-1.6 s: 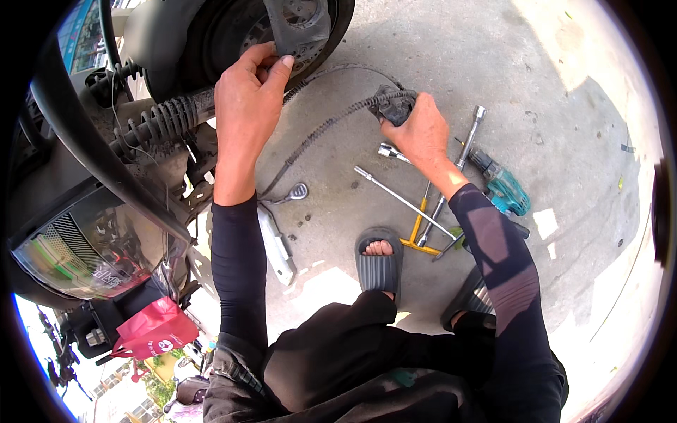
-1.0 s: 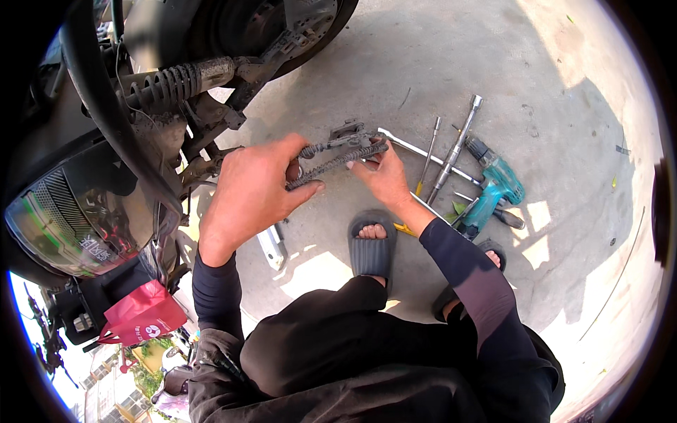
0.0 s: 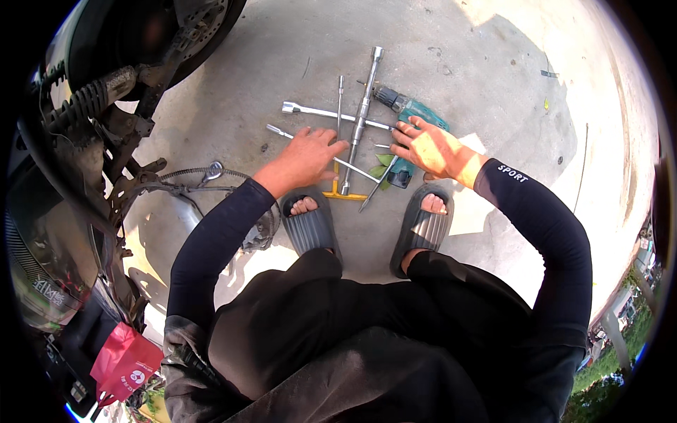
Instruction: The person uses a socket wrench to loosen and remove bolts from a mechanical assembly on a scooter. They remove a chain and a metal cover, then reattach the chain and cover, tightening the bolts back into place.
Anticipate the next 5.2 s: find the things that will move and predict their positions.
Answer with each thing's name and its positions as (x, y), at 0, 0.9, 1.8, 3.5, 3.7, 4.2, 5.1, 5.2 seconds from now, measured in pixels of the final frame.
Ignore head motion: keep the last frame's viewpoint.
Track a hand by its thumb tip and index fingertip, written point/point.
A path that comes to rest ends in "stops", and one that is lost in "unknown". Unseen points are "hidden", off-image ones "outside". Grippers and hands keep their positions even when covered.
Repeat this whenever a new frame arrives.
chrome cross lug wrench: (361, 121) (361, 121) (429, 115) (376, 149) (363, 171) (321, 150) (327, 96) (326, 105)
silver T-handle socket wrench: (338, 161) (356, 170) (308, 115) (323, 108) stops
teal cordless drill: (417, 122) (467, 90) stops
left hand: (332, 175)/(338, 143) (329, 190)/(312, 193) (337, 139)/(326, 146) (256, 200)/(242, 186) (330, 184)/(320, 166) (319, 172)/(303, 183) (310, 164)/(285, 127) (283, 138)/(258, 110)
right hand: (410, 159)/(398, 145) (420, 137)/(418, 127) (467, 142)/(481, 146) (430, 165)/(447, 161) (428, 164)/(437, 148) (433, 137)/(434, 121) (308, 94)/(315, 93) (314, 101)/(322, 101)

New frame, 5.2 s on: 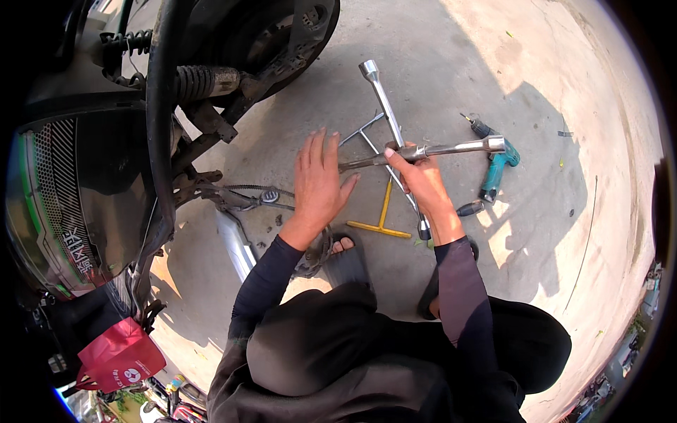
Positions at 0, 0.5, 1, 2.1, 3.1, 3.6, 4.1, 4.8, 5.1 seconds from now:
chrome cross lug wrench: (403, 154) (361, 133) (358, 126) (379, 120) (359, 115) (367, 113) (356, 116) (351, 112) (357, 117)
left hand: (358, 176)/(341, 147) (330, 175)/(313, 171) (335, 161)/(319, 173) (396, 152)/(384, 153) (405, 136)/(415, 154) (400, 134)/(409, 148) (396, 134)/(402, 147) (390, 125)/(391, 139) (386, 125)/(386, 138)
right hand: (389, 150)/(391, 151) (356, 120)/(360, 139) (375, 86)/(359, 98) (402, 16)/(405, 51) (289, 247)/(283, 221) (282, 263)/(271, 239) (421, 71)/(418, 81) (254, 246)/(245, 196) (438, 76)/(443, 80)

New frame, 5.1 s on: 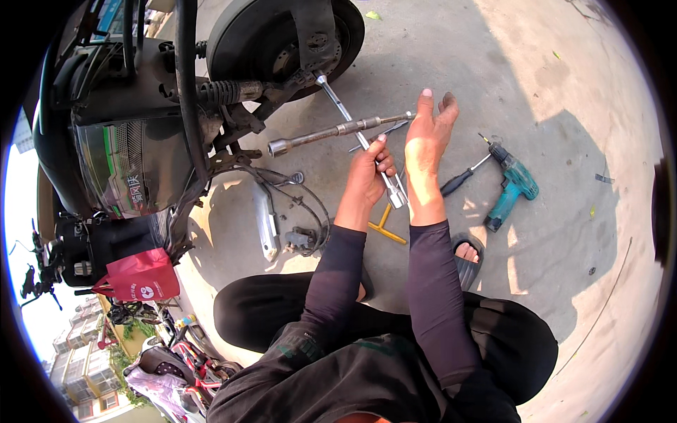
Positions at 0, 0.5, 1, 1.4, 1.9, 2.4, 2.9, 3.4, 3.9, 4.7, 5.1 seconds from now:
chrome cross lug wrench: (354, 126) (356, 132) (355, 131) (368, 123) (356, 135) (353, 128) (352, 138) (366, 132) (355, 136) (370, 151) (443, 139)
left hand: (380, 136)/(379, 147) (381, 139)/(377, 147) (371, 131)/(368, 141) (368, 131)/(366, 138) (379, 131)/(378, 137) (383, 147)/(387, 159) (375, 135)/(371, 164) (373, 139)/(379, 157) (376, 146)/(383, 164) (387, 160)/(397, 178) (360, 132)/(353, 123)
right hand: (423, 94)/(444, 97) (402, 117)/(382, 132) (238, 226)/(243, 203) (366, 103)/(397, 83) (391, 178)/(372, 187) (380, 185)/(367, 192) (376, 194)/(371, 192) (380, 202)/(386, 190) (379, 199)/(382, 187) (379, 211)/(380, 215) (436, 183)/(435, 186)

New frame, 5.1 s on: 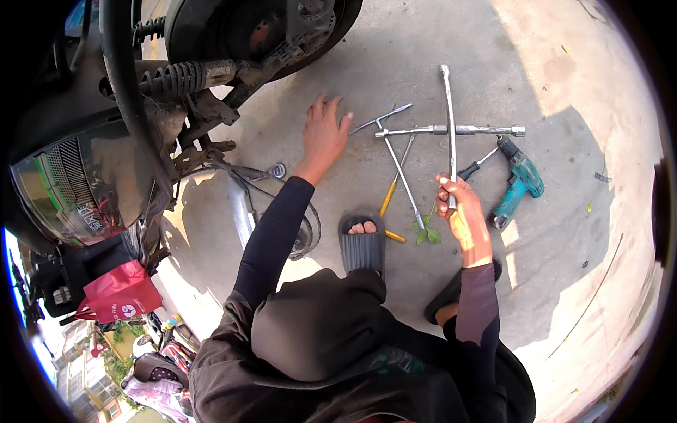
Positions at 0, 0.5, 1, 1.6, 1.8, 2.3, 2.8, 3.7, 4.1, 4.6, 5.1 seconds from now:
chrome cross lug wrench: (451, 130) (458, 120) stops
silver T-handle socket wrench: (397, 162) (397, 162) (397, 162) (397, 162) (397, 162) (400, 153) (440, 111) (389, 107) (358, 94) (366, 108) (401, 118)
left hand: (353, 119)/(344, 107) (345, 139)/(343, 126) (298, 84)/(279, 69) (307, 81)/(282, 63) (306, 89)/(290, 71) (336, 126)/(325, 112) (298, 131)/(299, 119) (272, 138)/(273, 126) (270, 113)/(269, 101) (270, 105)/(265, 92) (286, 71)/(295, 63)
right hand: (442, 180)/(441, 183) (438, 182)/(452, 186) (331, 62)/(326, 42) (314, 60)/(310, 44) (350, 68)/(348, 57) (408, 183)/(412, 190) (390, 123)/(364, 154) (369, 123)/(350, 158) (359, 101)/(341, 135) (369, 122)/(349, 151) (389, 133)/(373, 162)

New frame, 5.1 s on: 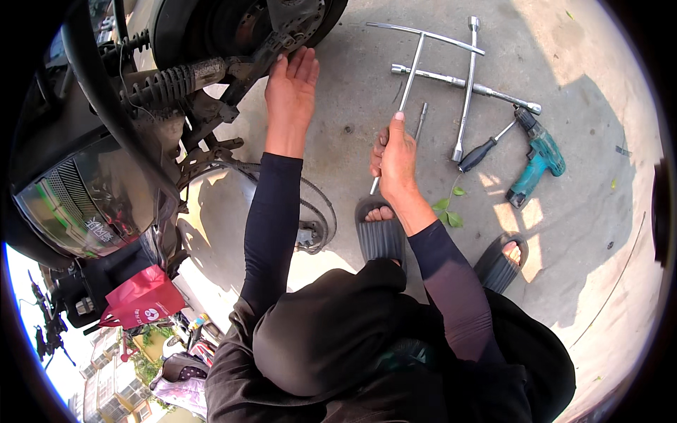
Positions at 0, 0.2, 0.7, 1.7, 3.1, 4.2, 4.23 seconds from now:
chrome cross lug wrench: (470, 86) (470, 86) (470, 86) (470, 86) (470, 86) outside outside
silver T-handle socket wrench: (406, 93) (425, 113) (440, 129) (439, 131) (557, 130) outside outside
yellow T-handle socket wrench: (413, 159) (413, 159) (413, 159) (413, 159) (403, 160) (417, 56) (413, 40)
small metal washer: hidden hidden (308, 41) (356, 162) stops
left hand: (285, 58)/(294, 49) (290, 40)/(307, 29) (298, 39)/(304, 31) (303, 60)/(284, 51) (407, 145)/(395, 145) (417, 43)/(415, 51) (405, 21)/(405, 28)
right hand: (399, 113)/(386, 144) (427, 138)/(422, 164) (441, 153)/(437, 177) (442, 151)/(437, 173) (554, 147)/(556, 158) (428, 55)/(427, 40) (421, 30)/(418, 12)

